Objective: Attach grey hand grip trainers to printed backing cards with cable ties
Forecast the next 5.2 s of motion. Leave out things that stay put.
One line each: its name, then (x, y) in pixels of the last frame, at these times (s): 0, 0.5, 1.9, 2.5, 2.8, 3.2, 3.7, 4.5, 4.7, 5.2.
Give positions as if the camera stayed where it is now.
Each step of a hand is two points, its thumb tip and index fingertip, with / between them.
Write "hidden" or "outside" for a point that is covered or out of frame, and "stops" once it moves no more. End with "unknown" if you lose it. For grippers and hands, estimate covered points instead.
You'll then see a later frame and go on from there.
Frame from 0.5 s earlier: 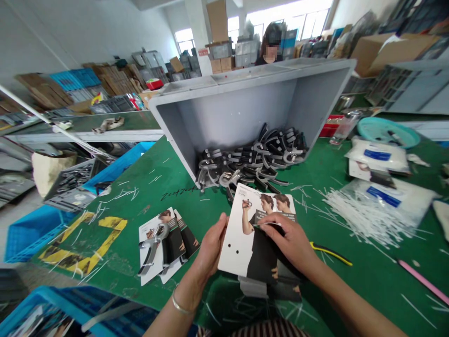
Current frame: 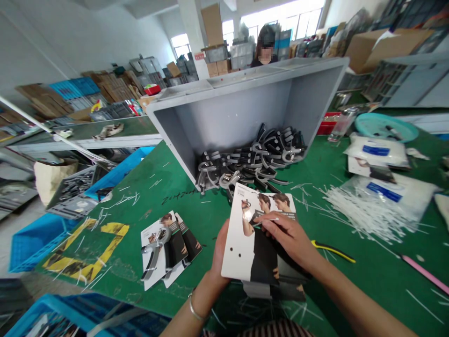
printed backing card: (251, 234) (249, 237) (246, 227) (264, 229) (258, 231) (264, 240) (256, 236) (247, 240) stops
white cable tie: hidden hidden hidden hidden (312, 183) (331, 179) (260, 240) (254, 203) (249, 208) (250, 223)
right hand: (265, 222)/(256, 222) (260, 227)/(253, 223) (257, 226)/(255, 228) (310, 204)/(311, 205) (314, 184)/(312, 184) (324, 183)/(317, 184) (265, 244)/(265, 248) (254, 202)/(252, 203) (251, 208)/(246, 208) (250, 219)/(244, 220)

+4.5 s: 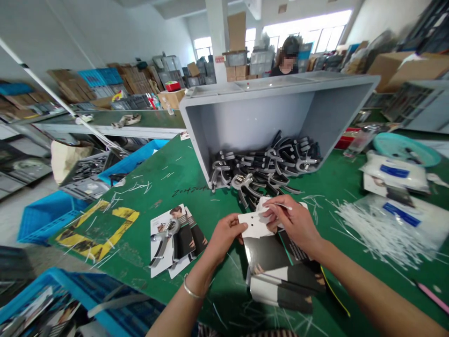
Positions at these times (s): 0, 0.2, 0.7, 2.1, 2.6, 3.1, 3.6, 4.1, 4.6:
printed backing card: (263, 242) (262, 240) (261, 243) (261, 246) (261, 245) (262, 243) (285, 245) (289, 241) (289, 241)
grey hand grip trainer: hidden hidden hidden hidden hidden hidden hidden (325, 202) (291, 239)
white cable tie: (279, 206) (271, 210) (271, 226) (255, 222) (251, 224) (260, 222) (297, 269) (304, 274) (304, 274)
left hand: (251, 224)/(250, 221) (240, 217)/(246, 217) (250, 225)/(247, 218) (244, 237)/(249, 235) (249, 231)/(244, 222) (248, 219)/(248, 217) (265, 258)/(256, 239) (273, 219)/(270, 194) (266, 225)/(272, 223)
right hand: (273, 206)/(269, 206) (267, 211)/(262, 211) (265, 222)/(258, 222) (255, 222)/(251, 223) (253, 228)/(249, 225) (286, 207)/(282, 209) (282, 194)/(283, 190) (351, 223)/(337, 226) (321, 245)/(321, 248)

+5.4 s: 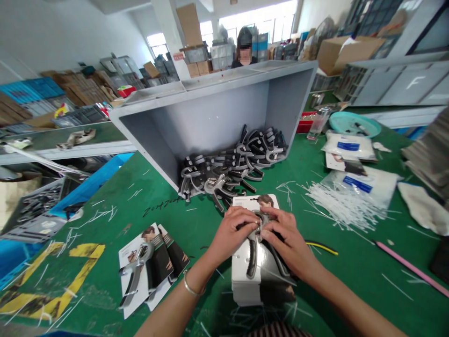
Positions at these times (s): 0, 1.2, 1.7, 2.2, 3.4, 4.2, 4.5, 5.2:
white cable tie: (275, 275) hidden hidden (241, 263) (253, 265) (249, 263) (247, 262) (248, 275)
left hand: (259, 225)/(263, 226) (259, 235)/(263, 239) (260, 265)/(263, 259) (235, 268)/(239, 261) (250, 266)/(250, 260) (249, 267)/(251, 259) (246, 268)/(250, 258) (245, 275)/(241, 246)
right hand: (263, 232)/(261, 238) (262, 229)/(260, 225) (261, 230)/(259, 230) (250, 274)/(250, 275) (260, 265)/(264, 271) (253, 265)/(256, 270) (255, 266)/(254, 266) (254, 266)/(254, 272)

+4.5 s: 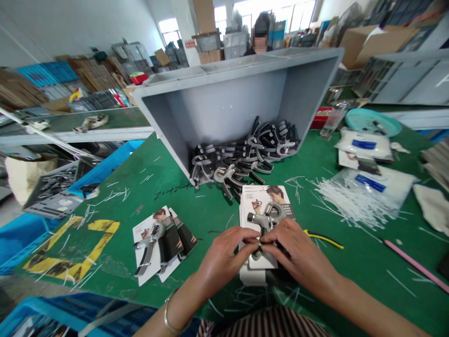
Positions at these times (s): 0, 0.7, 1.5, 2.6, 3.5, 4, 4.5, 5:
printed backing card: (267, 227) (267, 227) (263, 237) (257, 231) (252, 217) (240, 199) (231, 204) (149, 238)
grey hand grip trainer: (269, 223) (273, 226) (263, 231) (258, 227) (251, 214) (237, 197) (219, 203) (145, 236)
yellow and black cutting pliers: (319, 240) (319, 240) (320, 243) (291, 249) (281, 267) (259, 258) (284, 239) (298, 229)
white cable tie: (259, 242) (260, 252) hidden hidden hidden hidden hidden hidden
left hand: (257, 247)/(261, 239) (255, 255)/(253, 228) (250, 229)/(246, 222) (246, 226)/(243, 219) (236, 211)/(237, 210) (232, 214)/(234, 210) (209, 216)/(214, 213) (167, 231)/(154, 222)
right hand: (265, 246)/(264, 247) (264, 246)/(265, 251) (321, 245)/(315, 243) (294, 260)/(282, 263) (287, 283)/(278, 275) (269, 276)/(242, 268) unknown

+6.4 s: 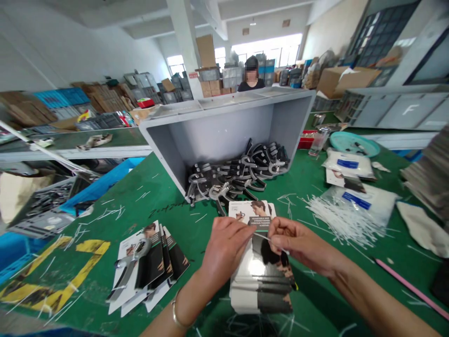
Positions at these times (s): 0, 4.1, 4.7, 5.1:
printed backing card: (258, 240) (219, 256) (219, 245) (227, 240)
white cable tie: (262, 236) (222, 247) (230, 244) (232, 241)
right hand: (272, 236)/(271, 236) (232, 250)/(221, 250) (237, 248)/(231, 245) (241, 246)/(234, 244)

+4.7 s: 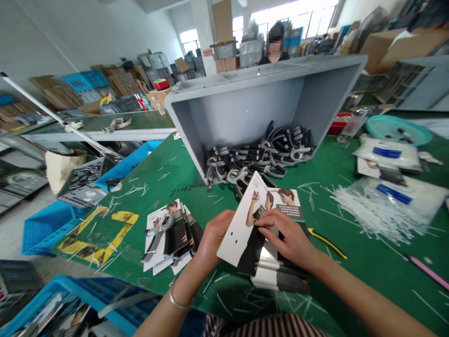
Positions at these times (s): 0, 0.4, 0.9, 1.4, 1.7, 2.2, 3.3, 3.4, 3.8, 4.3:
printed backing card: (244, 225) (253, 221) (264, 216) (260, 223) (257, 221) (257, 234) (248, 236) (251, 235) (256, 233) (266, 225)
left hand: (242, 229)/(250, 226) (247, 227)/(255, 225) (254, 223)/(261, 217) (252, 219)/(258, 218) (251, 214)/(256, 212) (253, 237)/(248, 234) (241, 233)/(239, 224) (237, 230)/(236, 220) (249, 232)/(242, 218) (258, 218)/(254, 213)
right hand: (262, 229)/(257, 226) (266, 227)/(260, 225) (270, 222)/(266, 220) (271, 215)/(264, 218) (269, 216)/(259, 216) (262, 235)/(252, 228) (256, 234)/(249, 230) (254, 234)/(249, 232) (276, 223)/(271, 223) (339, 214)/(342, 215)

